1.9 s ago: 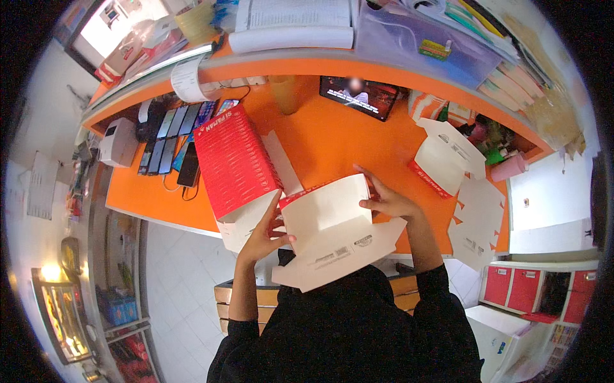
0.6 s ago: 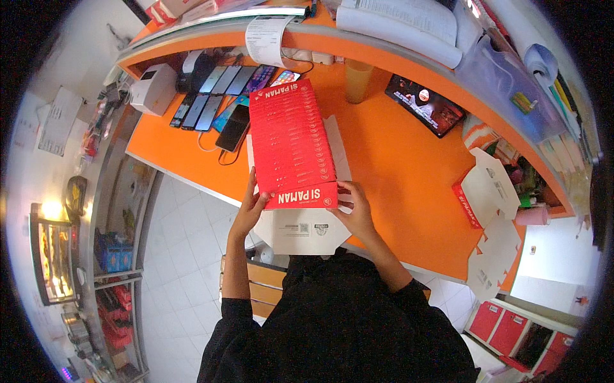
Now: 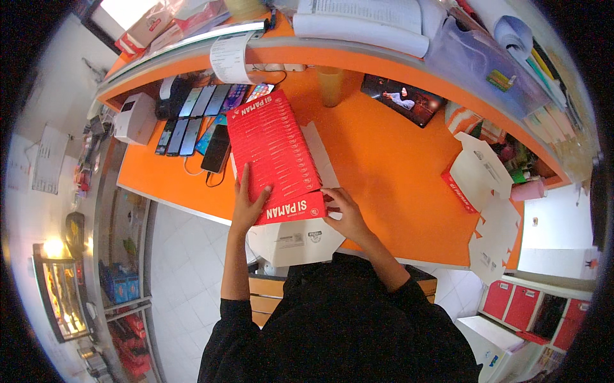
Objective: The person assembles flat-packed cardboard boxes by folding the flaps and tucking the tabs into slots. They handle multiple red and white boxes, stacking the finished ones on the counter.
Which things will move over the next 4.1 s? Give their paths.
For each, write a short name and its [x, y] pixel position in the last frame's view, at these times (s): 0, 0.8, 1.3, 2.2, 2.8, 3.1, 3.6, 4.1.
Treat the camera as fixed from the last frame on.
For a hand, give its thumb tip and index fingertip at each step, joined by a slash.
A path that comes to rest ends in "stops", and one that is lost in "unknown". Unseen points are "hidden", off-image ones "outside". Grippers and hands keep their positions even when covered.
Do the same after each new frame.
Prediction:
left hand: [270, 188]/[247, 163] [268, 188]/[245, 162] [266, 190]/[244, 163] [264, 191]/[244, 164] [267, 229]/[250, 203] [261, 222]/[252, 205] [261, 216]/[255, 207] [262, 217]/[259, 210]
right hand: [324, 215]/[322, 189] [320, 215]/[320, 188] [313, 205]/[316, 183] [320, 206]/[324, 188] [317, 205]/[321, 188] [320, 204]/[325, 191] [326, 200]/[329, 191] [323, 198]/[328, 190]

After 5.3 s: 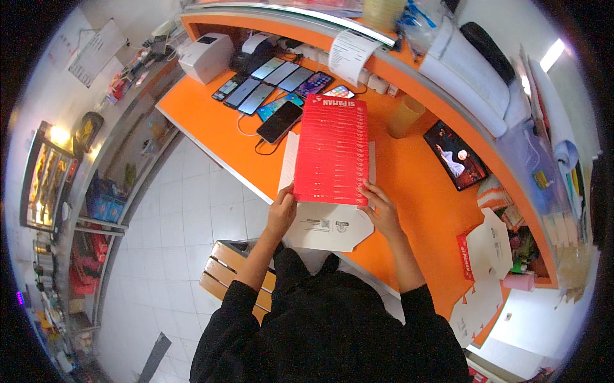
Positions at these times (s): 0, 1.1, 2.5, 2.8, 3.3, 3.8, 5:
stack of nested red cardboard boxes: [332, 153] [309, 130] stops
closed red and white cardboard box: hidden hidden [219, 102] [219, 102] [219, 102] [221, 110] [178, 53]
left hand: [295, 196]/[293, 195] [204, 211]/[207, 213] [157, 133]/[159, 136] [163, 149]/[162, 153] [164, 126]/[165, 127] [169, 109]/[172, 109] [178, 52]/[183, 58]
right hand: [358, 208]/[361, 188] [223, 141]/[225, 138] [188, 87]/[193, 80] [191, 98]/[197, 87] [197, 102]/[202, 97] [223, 110]/[227, 105] [171, 60]/[183, 58]

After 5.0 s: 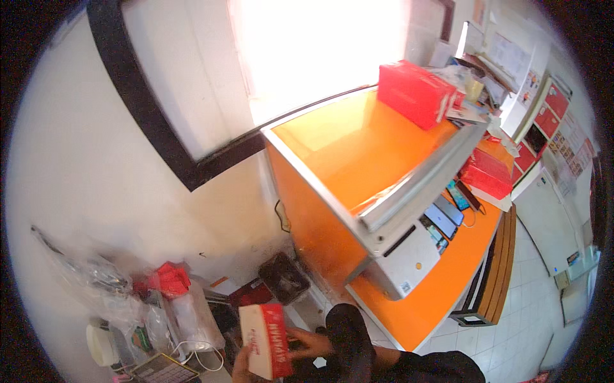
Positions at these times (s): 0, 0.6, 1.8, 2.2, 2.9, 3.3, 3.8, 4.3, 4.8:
closed red and white cardboard box: [266, 341] [268, 179] [344, 69] [333, 79] [387, 62] [371, 60] [334, 49] [332, 50] [384, 60]
closed red and white cardboard box: [413, 84] [413, 84] [401, 88] [392, 74] [381, 93] [372, 90] [340, 73] [337, 73] [381, 86]
closed red and white cardboard box: [408, 107] [408, 107] [408, 107] [408, 107] [408, 107] [358, 109] [344, 94] [339, 91] [378, 104]
left hand: [249, 342]/[257, 336] [219, 191]/[247, 176] [321, 57]/[342, 57] [312, 65]/[330, 67] [373, 41]/[375, 54] [341, 50]/[354, 71] [306, 38]/[331, 51] [299, 38]/[319, 46] [356, 40]/[371, 62]

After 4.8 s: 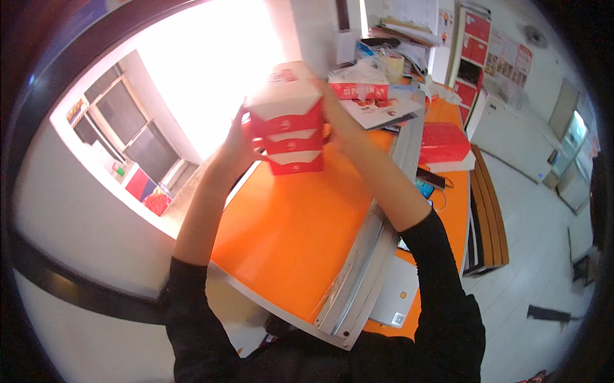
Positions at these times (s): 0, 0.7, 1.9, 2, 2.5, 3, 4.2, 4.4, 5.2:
closed red and white cardboard box: [285, 99] [331, 77] [365, 81] [370, 80] [325, 87] [277, 110] [240, 113] [242, 105] [228, 96]
closed red and white cardboard box: [292, 137] [330, 105] [367, 136] [369, 138] [319, 156] [252, 167] [247, 137] [245, 134] [239, 122]
closed red and white cardboard box: [296, 160] [335, 132] [358, 175] [360, 175] [307, 195] [252, 158] [252, 158] [252, 158] [248, 143]
left hand: [240, 99]/[270, 109] [304, 94]/[292, 114] [329, 94]/[320, 105] [335, 92]/[324, 104] [256, 102]/[279, 110] [186, 143]/[200, 142] [195, 117]/[182, 126] [194, 104]/[184, 118] [192, 95]/[226, 98]
right hand: [310, 77]/[302, 86] [384, 77]/[370, 88] [416, 104]/[390, 106] [423, 107]/[396, 107] [361, 109]/[336, 115] [322, 96]/[328, 104] [275, 107]/[284, 92] [268, 116]/[276, 101] [256, 153]/[260, 126]

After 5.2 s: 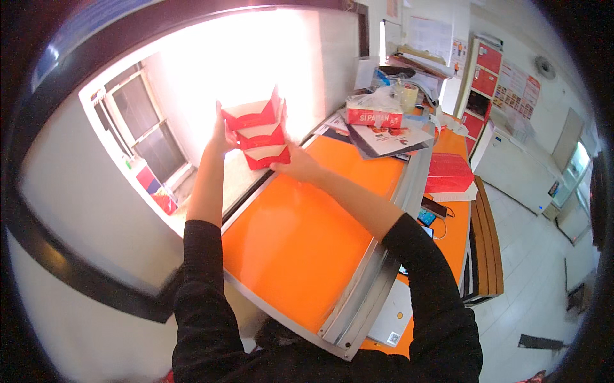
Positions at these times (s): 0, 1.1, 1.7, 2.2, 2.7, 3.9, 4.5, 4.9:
closed red and white cardboard box: [249, 107] [271, 98] [282, 101] [282, 100] stops
closed red and white cardboard box: [259, 134] [276, 118] [284, 118] stops
closed red and white cardboard box: [267, 156] [280, 136] stops
left hand: [216, 101]/[247, 109] [240, 88]/[263, 99] [251, 92]/[271, 96] [257, 95]/[272, 97] [247, 90]/[264, 99] [229, 83]/[246, 93] [188, 84]/[206, 71] [177, 54]/[194, 43]
right hand: [272, 167]/[278, 141] [275, 172]/[285, 144] [288, 153]/[292, 146] [293, 150]/[295, 145] [295, 147]/[297, 144] [283, 160]/[288, 159] [275, 162]/[286, 161] [283, 160]/[284, 156]

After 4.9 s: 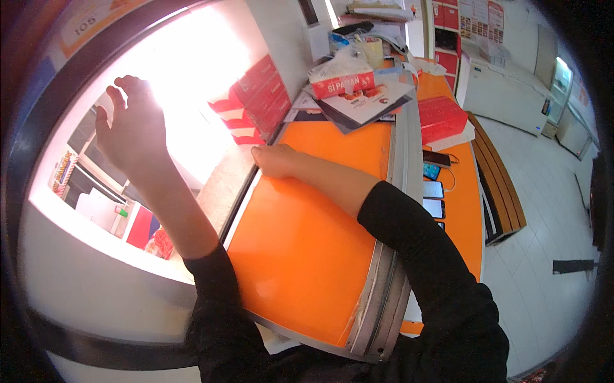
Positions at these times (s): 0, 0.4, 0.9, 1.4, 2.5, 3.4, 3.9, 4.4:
right hand: [258, 164]/[257, 159] [250, 191]/[237, 180] [482, 260]/[476, 248] [522, 312]/[521, 307] [532, 217]/[530, 216] [462, 117]/[460, 118] [440, 106]/[433, 107] [414, 82]/[407, 76]

